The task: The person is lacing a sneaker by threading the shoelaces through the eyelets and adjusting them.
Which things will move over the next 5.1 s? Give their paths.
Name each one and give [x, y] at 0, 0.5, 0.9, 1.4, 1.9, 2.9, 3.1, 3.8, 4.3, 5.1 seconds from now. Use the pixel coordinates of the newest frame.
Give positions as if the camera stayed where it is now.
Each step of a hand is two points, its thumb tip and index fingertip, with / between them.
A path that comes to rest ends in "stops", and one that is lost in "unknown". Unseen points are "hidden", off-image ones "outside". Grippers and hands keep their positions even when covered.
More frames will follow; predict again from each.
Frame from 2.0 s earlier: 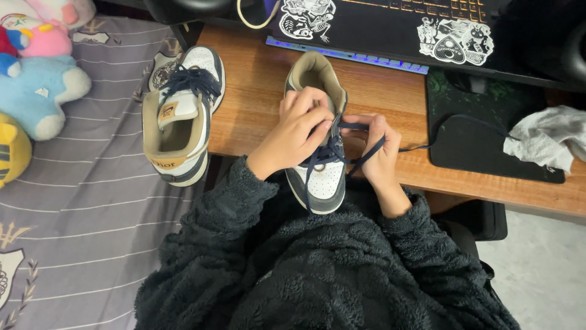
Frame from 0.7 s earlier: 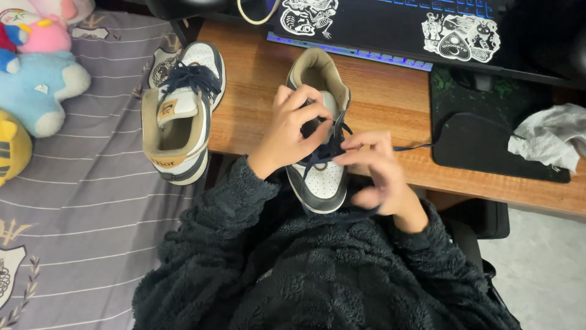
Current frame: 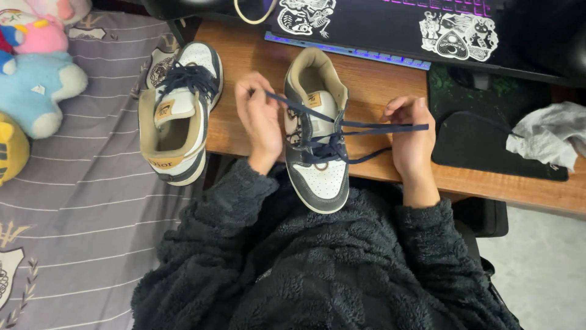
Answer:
left hand: [258, 85]/[261, 93] [328, 118]/[321, 122] [277, 84]/[276, 103] [323, 118]/[325, 107] [318, 112]/[318, 116] [289, 103]/[293, 114] [296, 103]/[297, 107] [325, 118]/[322, 119] [316, 122]/[310, 125] [332, 136]/[324, 129]
right hand: [421, 98]/[392, 107] [419, 115]/[370, 103] [391, 108]/[368, 106] [371, 109]/[369, 107] [372, 119]/[375, 107] [370, 121]/[361, 130] [369, 125]/[357, 131] [366, 120]/[358, 125] [364, 126]/[362, 131] [361, 118]/[355, 123]

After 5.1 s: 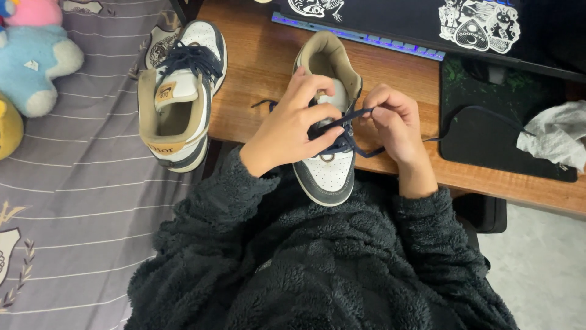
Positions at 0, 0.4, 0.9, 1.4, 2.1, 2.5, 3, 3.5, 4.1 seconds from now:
navy blue shoelace: [342, 122] [345, 120] [348, 118] [346, 119] [343, 126] [340, 128] [342, 128] [341, 130] [336, 133]
left hand: [342, 127]/[334, 119] [343, 129]/[331, 123] [342, 125]/[333, 124] [333, 104]/[337, 103] [326, 103]/[320, 108] [305, 91]/[305, 104] [332, 109]/[336, 80] [335, 114]/[337, 111] [326, 104]/[321, 112]
right hand: [373, 109]/[365, 114] [364, 108]/[365, 100] [364, 100]/[373, 97] [374, 95]/[375, 92] [358, 102]/[362, 99] [351, 110]/[354, 106] [348, 114]/[357, 112] [353, 121]/[354, 122] [370, 106]/[361, 102]

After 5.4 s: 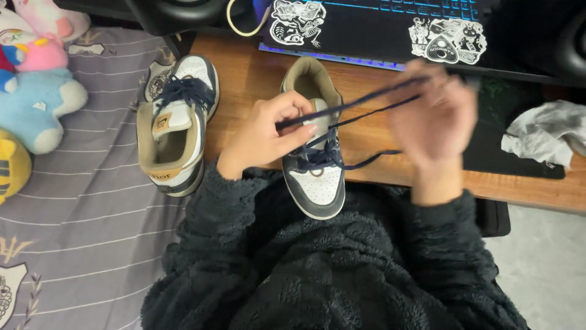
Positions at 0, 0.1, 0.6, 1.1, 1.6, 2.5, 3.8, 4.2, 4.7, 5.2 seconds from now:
navy blue shoelace: [333, 129] [334, 128] [337, 143] [339, 144] [332, 146] [343, 139] [341, 142] [326, 130] [318, 135] [319, 143]
crumpled white tissue: [547, 135] [547, 135] [547, 135] [547, 135] [547, 135] [547, 135] [544, 136] [527, 140] [453, 146] [523, 141]
left hand: [315, 130]/[310, 122] [308, 121]/[305, 114] [325, 152]/[322, 133] [320, 146]/[316, 134] [300, 129]/[312, 122] [337, 142]/[336, 140] [333, 143]/[332, 140] [308, 111]/[313, 105] [266, 94]/[280, 83] [259, 91]/[276, 91]
right hand: [445, 80]/[433, 107] [486, 58]/[474, 81] [454, 91]/[456, 81] [465, 134]/[467, 117] [435, 145]/[437, 140] [379, 151]/[397, 130] [327, 149]/[330, 149] [325, 148]/[325, 135] [339, 146]/[338, 124] [502, 107]/[474, 89]

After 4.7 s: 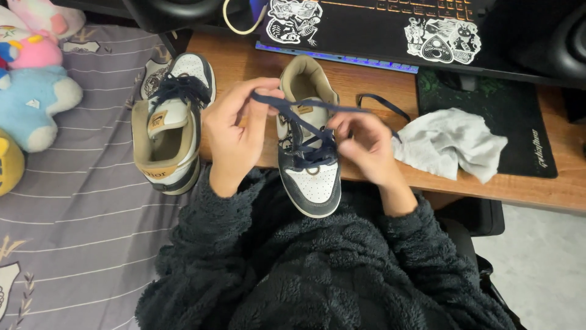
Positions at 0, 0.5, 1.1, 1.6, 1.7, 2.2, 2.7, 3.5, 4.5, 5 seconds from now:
navy blue shoelace: [317, 133] [317, 141] [324, 150] [328, 139] [328, 140] [330, 146] [329, 153] [326, 156] [323, 135] [323, 132]
crumpled white tissue: [451, 143] [519, 140] [496, 133] stops
left hand: [265, 92]/[279, 81] [258, 89]/[275, 89] [312, 141]/[332, 127] [332, 156]/[343, 140] [331, 148]/[342, 140] [329, 142]/[344, 140] [319, 135]/[336, 130] [316, 135]/[334, 129] [250, 83]/[264, 67] [263, 84]/[274, 67]
right hand: [338, 145]/[336, 122] [499, 106]/[471, 88] [317, 169]/[319, 168] [338, 164]/[329, 187] [342, 169]/[331, 182] [352, 179]/[359, 198] [338, 181]/[332, 193] [330, 187]/[314, 182] [411, 182]/[404, 199] [565, 256]/[567, 246]

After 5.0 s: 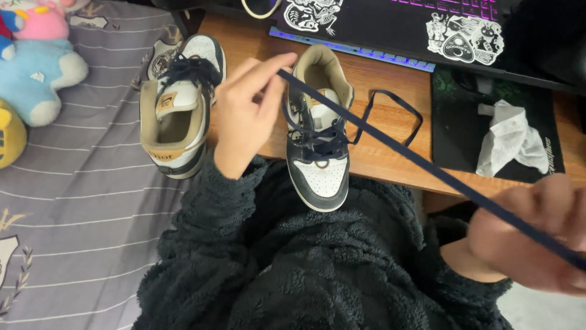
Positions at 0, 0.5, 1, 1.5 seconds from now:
navy blue shoelace: [339, 128] [337, 132] [335, 136] [340, 141]
left hand: [279, 73]/[292, 57] [329, 144]/[345, 130] [327, 151]/[348, 142] [326, 150]/[333, 145]

